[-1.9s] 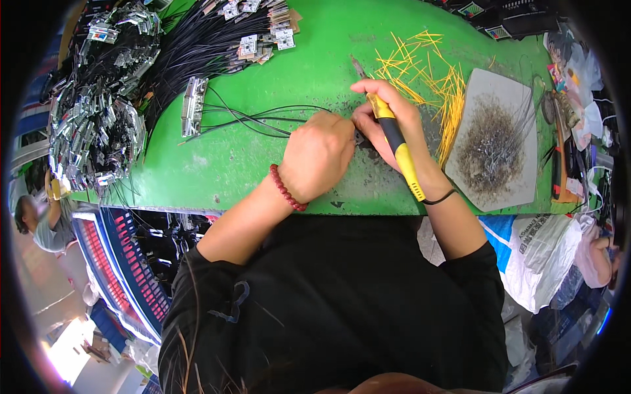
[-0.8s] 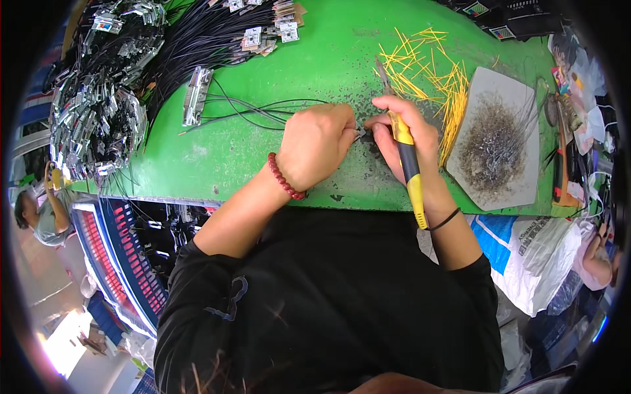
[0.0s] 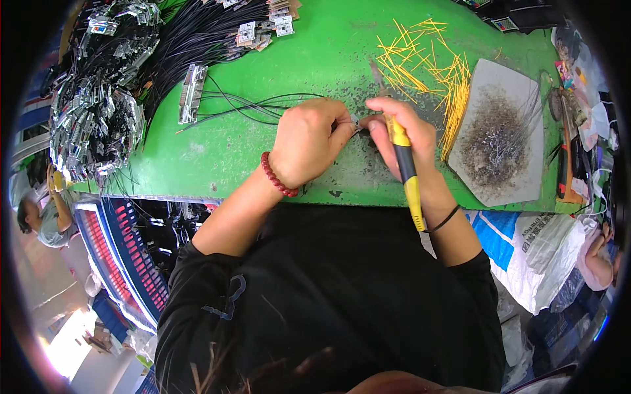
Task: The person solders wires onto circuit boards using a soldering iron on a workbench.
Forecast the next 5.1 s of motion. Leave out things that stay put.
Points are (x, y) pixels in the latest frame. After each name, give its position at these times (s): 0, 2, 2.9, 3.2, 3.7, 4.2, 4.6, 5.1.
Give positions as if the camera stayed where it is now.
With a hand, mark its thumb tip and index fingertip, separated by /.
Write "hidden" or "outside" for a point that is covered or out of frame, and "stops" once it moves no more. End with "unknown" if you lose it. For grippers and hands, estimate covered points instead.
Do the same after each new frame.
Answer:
yellow and black soldering iron: (402, 150) (442, 168) (440, 169) (440, 168) (440, 167) (398, 153) (385, 161) (380, 155)
small white circuit board: (355, 123) (358, 125) (355, 122) (355, 124) (356, 128) (353, 132) (357, 146) (357, 137)
left hand: (348, 126)/(341, 124) (343, 123)/(337, 124) (345, 126)/(340, 125) (347, 125)/(340, 124) (346, 126)/(338, 124) (339, 140)/(336, 134) (345, 148)/(346, 138) (343, 139)/(341, 137)
right hand: (371, 122)/(372, 104) (410, 151)/(423, 146) (411, 153)/(420, 147) (408, 151)/(420, 146) (406, 149)/(418, 144) (374, 142)/(370, 120) (365, 157)/(357, 134) (366, 150)/(357, 124)

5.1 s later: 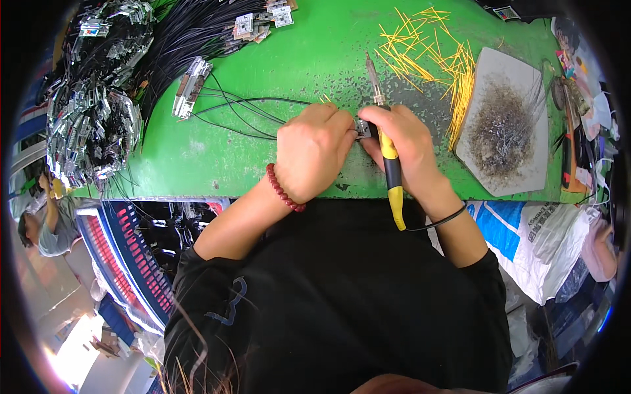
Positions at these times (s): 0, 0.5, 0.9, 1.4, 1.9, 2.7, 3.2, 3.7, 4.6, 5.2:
yellow and black soldering iron: (387, 146) (401, 153) (398, 153) (398, 151) (461, 181) (524, 221) (522, 221) (504, 199) (443, 171) (448, 168)
left hand: (348, 131)/(346, 128) (350, 134)/(345, 132) (348, 142)/(357, 135) (346, 149)/(356, 137) (342, 149)/(356, 137) (339, 143)/(351, 136) (339, 141)/(351, 135) (346, 143)/(356, 136) stops

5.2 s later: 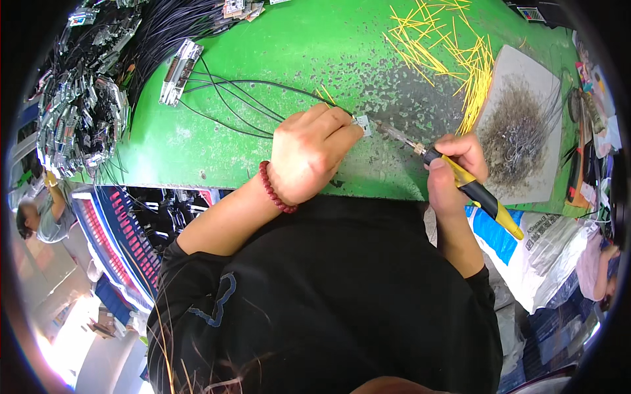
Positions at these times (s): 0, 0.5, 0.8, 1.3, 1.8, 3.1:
yellow and black soldering iron: (455, 173) (447, 175) (442, 177) (452, 180) (454, 167) (457, 165)
black wires with silver modules: (232, 96) (230, 95) (230, 95) (230, 97) (227, 94) (268, 113)
left hand: (346, 137)/(357, 131) (344, 136)/(356, 130) (342, 142)/(356, 132) (345, 138)/(356, 134) (339, 135)/(335, 138) unknown
right hand: (428, 161)/(440, 152) (418, 162)/(431, 152) (413, 162)/(427, 155) (423, 167)/(436, 156) (426, 151)/(444, 132) (435, 133)/(444, 107)

